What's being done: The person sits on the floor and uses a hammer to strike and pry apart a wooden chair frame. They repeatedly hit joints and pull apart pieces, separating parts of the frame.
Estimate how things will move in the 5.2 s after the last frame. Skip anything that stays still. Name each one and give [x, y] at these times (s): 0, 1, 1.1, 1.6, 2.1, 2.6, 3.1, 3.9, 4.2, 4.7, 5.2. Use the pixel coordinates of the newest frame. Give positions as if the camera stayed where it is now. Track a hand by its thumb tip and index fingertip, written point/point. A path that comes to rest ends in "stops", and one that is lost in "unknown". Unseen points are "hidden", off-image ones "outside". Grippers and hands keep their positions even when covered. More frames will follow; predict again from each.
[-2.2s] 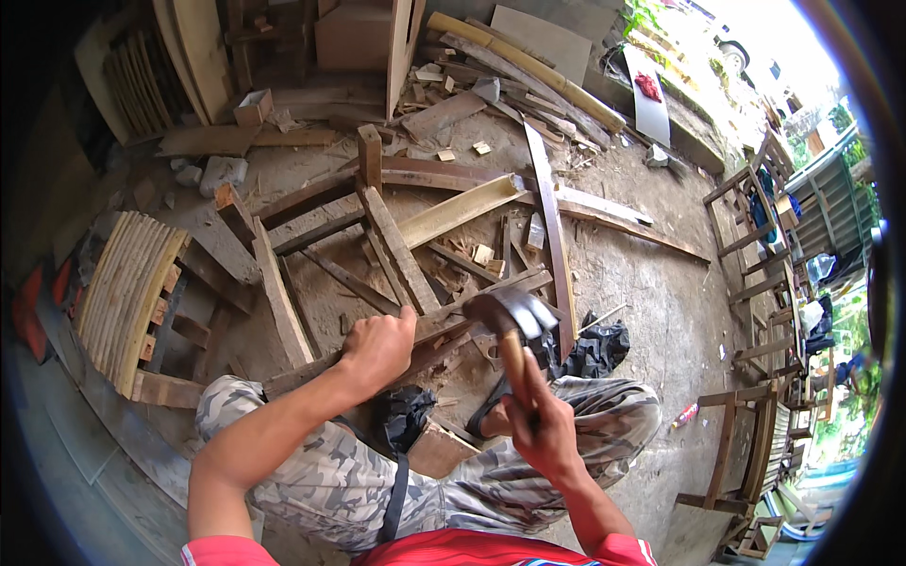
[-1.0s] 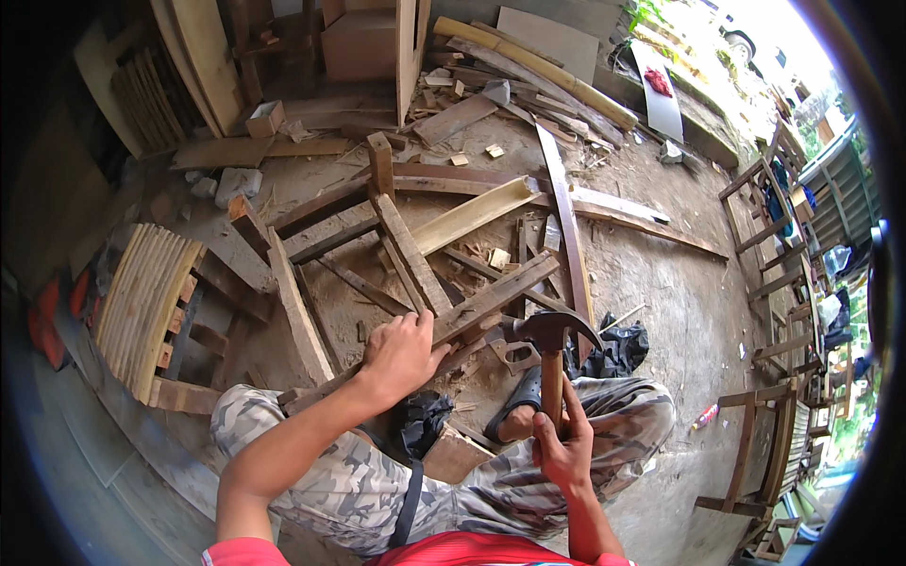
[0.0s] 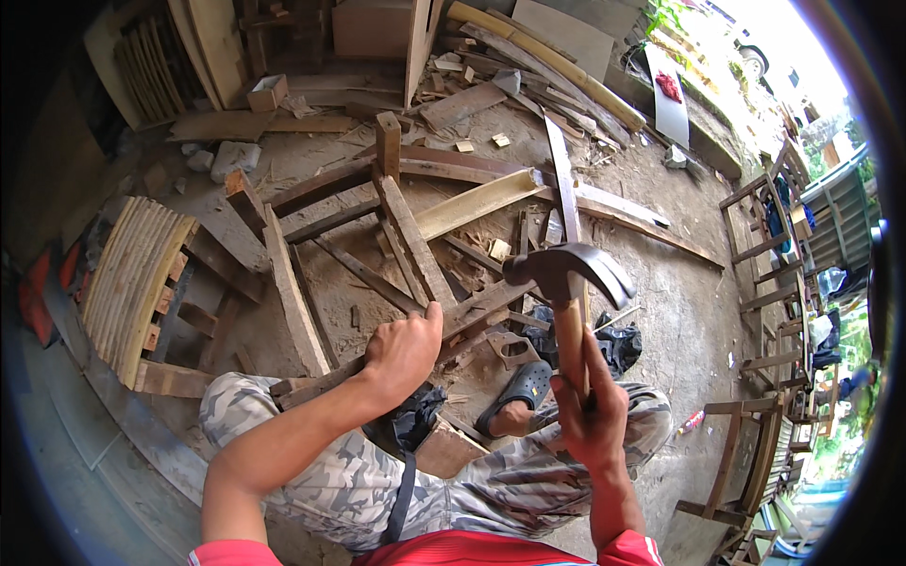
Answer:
claw hammer with wooden handle: [569, 323] [573, 353] [592, 346] [593, 334] [534, 364] [586, 392] [592, 354] [558, 315] [557, 319] [536, 333] [558, 320]
wooden slat with nails: [443, 324] [442, 332] [445, 331] [445, 327] [438, 328] [454, 343] [439, 300] [453, 298] stops
left hand: [422, 331]/[422, 320] [424, 342]/[427, 326] [424, 341]/[426, 327] [424, 335]/[423, 327] [419, 339]/[420, 325] [462, 365]/[450, 339] [435, 334]/[422, 299] [434, 297]/[429, 271] stops
right hand: [556, 385]/[586, 328] [544, 435]/[558, 391] [576, 405]/[604, 355] [572, 391]/[603, 344] [535, 412]/[558, 366] [564, 434]/[594, 398] [579, 405]/[600, 359] [557, 376]/[578, 318] [557, 380]/[576, 325] [547, 387]/[550, 338] [556, 377]/[574, 323]

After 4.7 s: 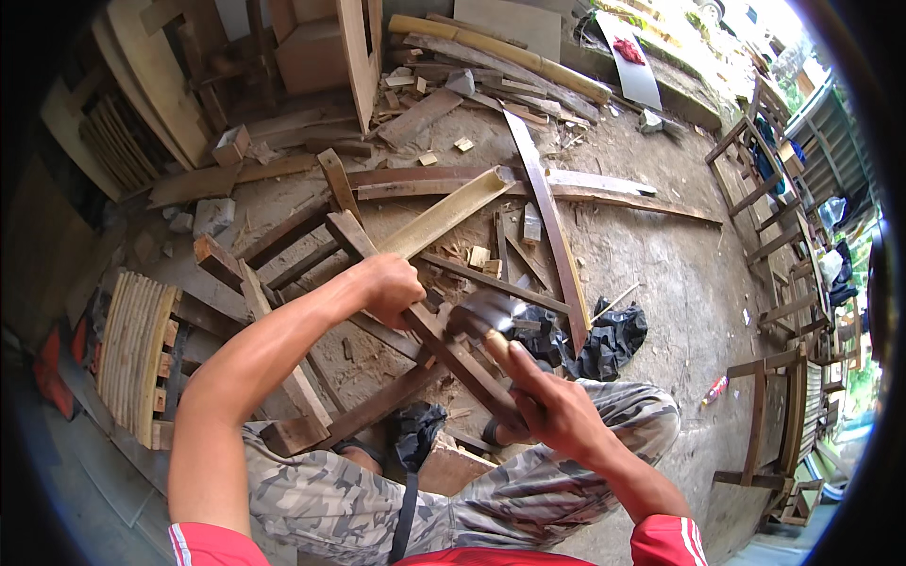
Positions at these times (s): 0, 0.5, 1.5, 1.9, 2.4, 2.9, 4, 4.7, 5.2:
claw hammer with wooden handle: [500, 345] [516, 329] [520, 343] [504, 353] [586, 312] [609, 316] [565, 332] [546, 352] [543, 370]
wooden slat with nails: [423, 323] [422, 320] [417, 321] [416, 322] [396, 352] [417, 335] [398, 365] [404, 357] [401, 347]
left hand: [401, 326]/[396, 303] [404, 325]/[394, 304] [403, 302]/[397, 293] [404, 289]/[396, 290] [392, 366]/[372, 338] [426, 361]/[391, 334] [382, 386]/[368, 362] [362, 379]/[361, 364] [356, 375]/[353, 354]
right hand: [523, 398]/[514, 348] [527, 388]/[531, 331] [526, 393]/[532, 341] [526, 394]/[528, 343] [578, 353]/[595, 314] [592, 371]/[615, 326] [562, 377]/[575, 335] [526, 407]/[554, 361] [508, 418]/[543, 376]

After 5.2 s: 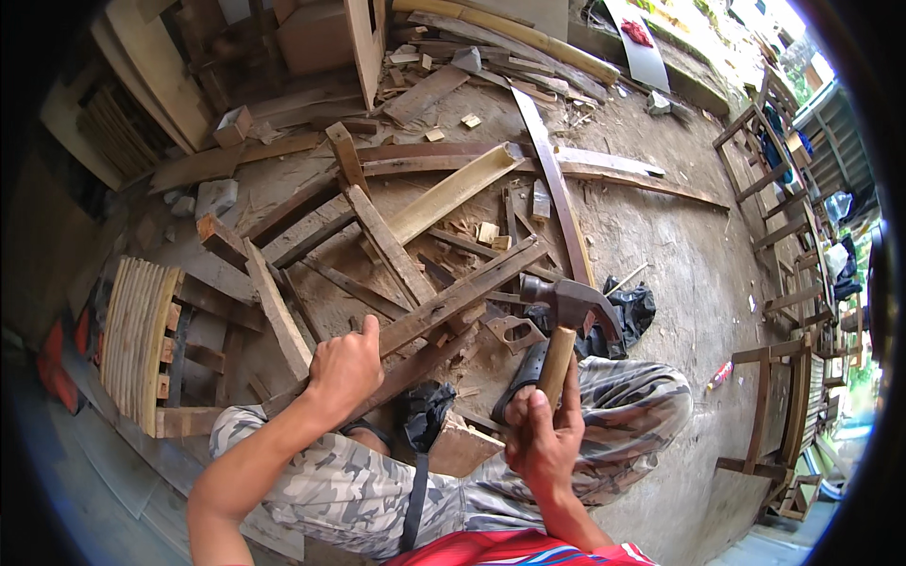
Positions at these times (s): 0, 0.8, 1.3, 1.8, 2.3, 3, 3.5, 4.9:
claw hammer with wooden handle: [561, 347] [536, 343] [494, 322] [513, 344] [487, 319] [515, 332] [480, 378] [442, 287]
wooden slat with nails: [413, 324] [406, 323] [399, 328] [402, 327] [400, 324] [397, 327] [402, 321] [391, 333]
left hand: [366, 353]/[363, 331] [360, 347]/[357, 330] [368, 345]/[364, 334] [368, 346]/[365, 334] [367, 342]/[365, 329] [380, 378]/[347, 336] [362, 379]/[329, 354] [349, 381]/[337, 365]
right hand: [526, 397]/[559, 354] [497, 386]/[540, 340] [478, 385]/[512, 329] [482, 396]/[513, 342] [488, 393]/[500, 329] [511, 396]/[534, 340] [490, 448]/[504, 390] [480, 269]/[513, 260]

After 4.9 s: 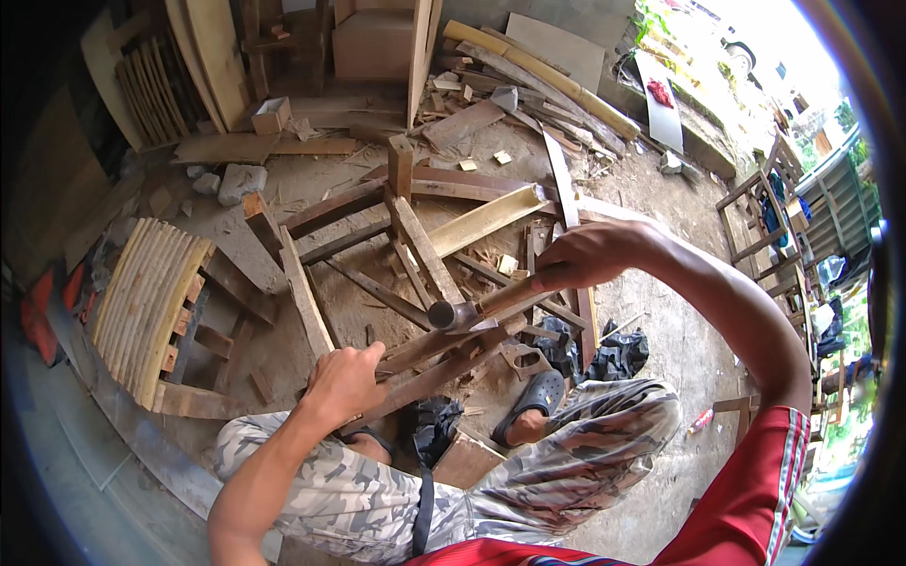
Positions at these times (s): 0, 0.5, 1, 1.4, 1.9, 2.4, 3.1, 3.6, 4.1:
claw hammer with wooden handle: [495, 303] [517, 301] [526, 295] [535, 294] [516, 279] [527, 287] [528, 283] [559, 286] [550, 333]
left hand: [383, 382]/[372, 365] [381, 386]/[369, 371] [376, 385]/[365, 367] [376, 385]/[366, 368] [378, 376]/[374, 356] [376, 380]/[370, 360] [375, 376]/[368, 360] [395, 378]/[371, 354] [424, 363]/[405, 333]
right hand: [535, 291]/[557, 288] [548, 295]/[570, 287] [550, 292]/[565, 288] [551, 295]/[563, 280] [552, 277]/[576, 269] [553, 291]/[577, 285] [552, 287]/[570, 287] [545, 354]/[542, 327] [545, 382]/[552, 365]

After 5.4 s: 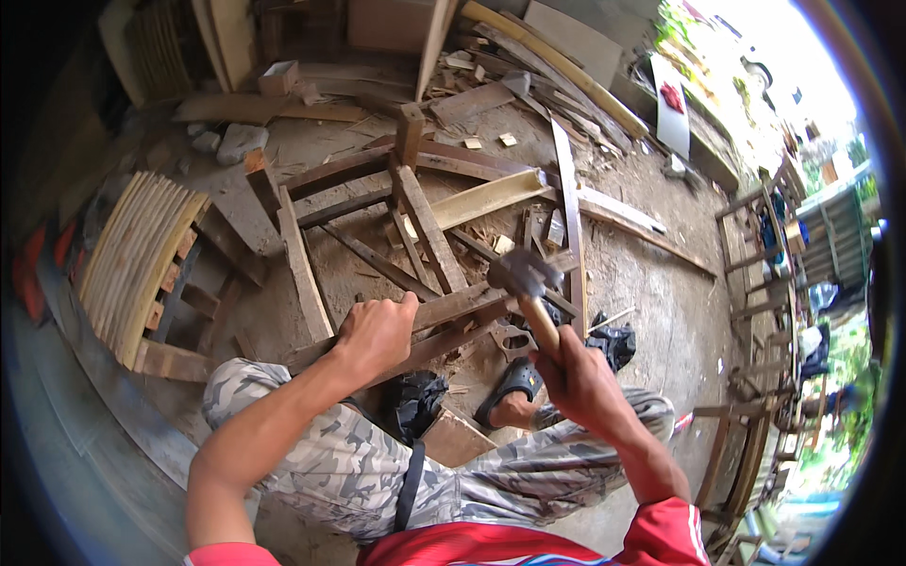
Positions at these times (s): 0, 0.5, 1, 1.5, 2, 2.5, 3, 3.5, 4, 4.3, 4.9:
claw hammer with wooden handle: [535, 308] [577, 301] [533, 322] [549, 314] [603, 334] [610, 319] [609, 310] [566, 367] [467, 366] [493, 364] [479, 357]
wooden slat with nails: [436, 311] [440, 314] [442, 313] [442, 317] [445, 316] [437, 318] [452, 317] [460, 298] [433, 301] [423, 290] [455, 313]
left hand: [396, 331]/[398, 319] [394, 331]/[397, 316] [395, 332]/[398, 315] [396, 333]/[398, 319] [397, 332]/[399, 318] [399, 332]/[401, 322] [411, 339]/[406, 318] [423, 328]/[402, 308] [407, 296]/[383, 310] [388, 297]/[370, 310] [412, 313]/[410, 315]
right hand: [538, 366]/[556, 359] [557, 352]/[570, 343] [536, 366]/[551, 363] [541, 364]/[555, 359] [552, 372]/[560, 359] [564, 370]/[567, 364] [578, 355]/[584, 360] [558, 404]/[552, 410] [479, 393]/[480, 405] [517, 411]/[513, 406] [511, 373]/[501, 377]

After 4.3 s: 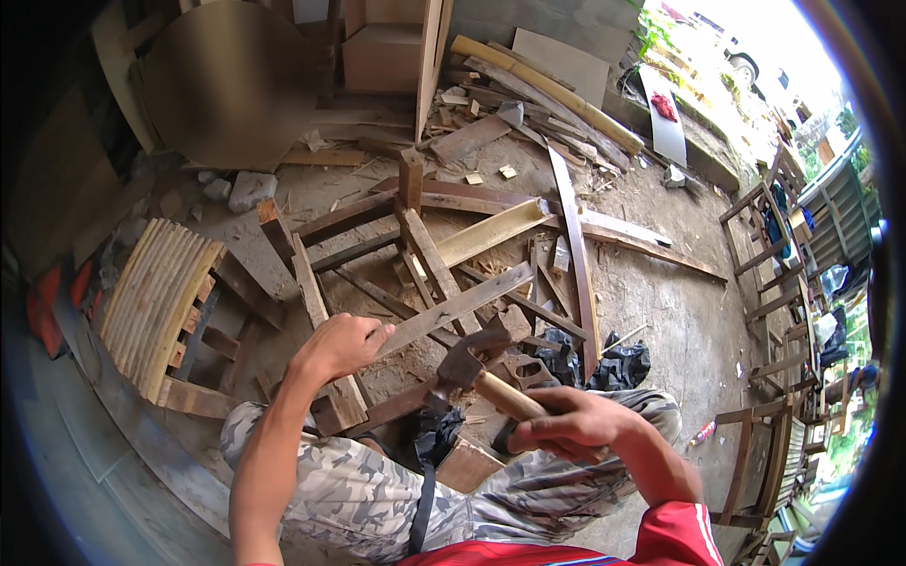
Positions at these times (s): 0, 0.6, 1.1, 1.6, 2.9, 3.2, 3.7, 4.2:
claw hammer with wooden handle: [494, 388] [480, 381] [473, 373] [459, 338] [455, 317] [451, 314] [433, 337] [421, 328]
wooden slat with nails: [423, 323] [454, 342] [446, 352] [431, 362] [490, 352] stops
left hand: [394, 332]/[378, 344] [418, 344]/[417, 347] [420, 354]/[415, 359] [409, 364]/[408, 357] [474, 352]/[467, 341] [467, 350]/[462, 344] [456, 347]/[445, 349] [454, 344]/[447, 349]
right hand: [518, 429]/[517, 426] [511, 395]/[504, 399] [514, 379]/[489, 371] [554, 295]/[489, 338] [438, 345]/[462, 320] [439, 346]/[450, 326] [474, 179]/[396, 166] [605, 175]/[546, 114]

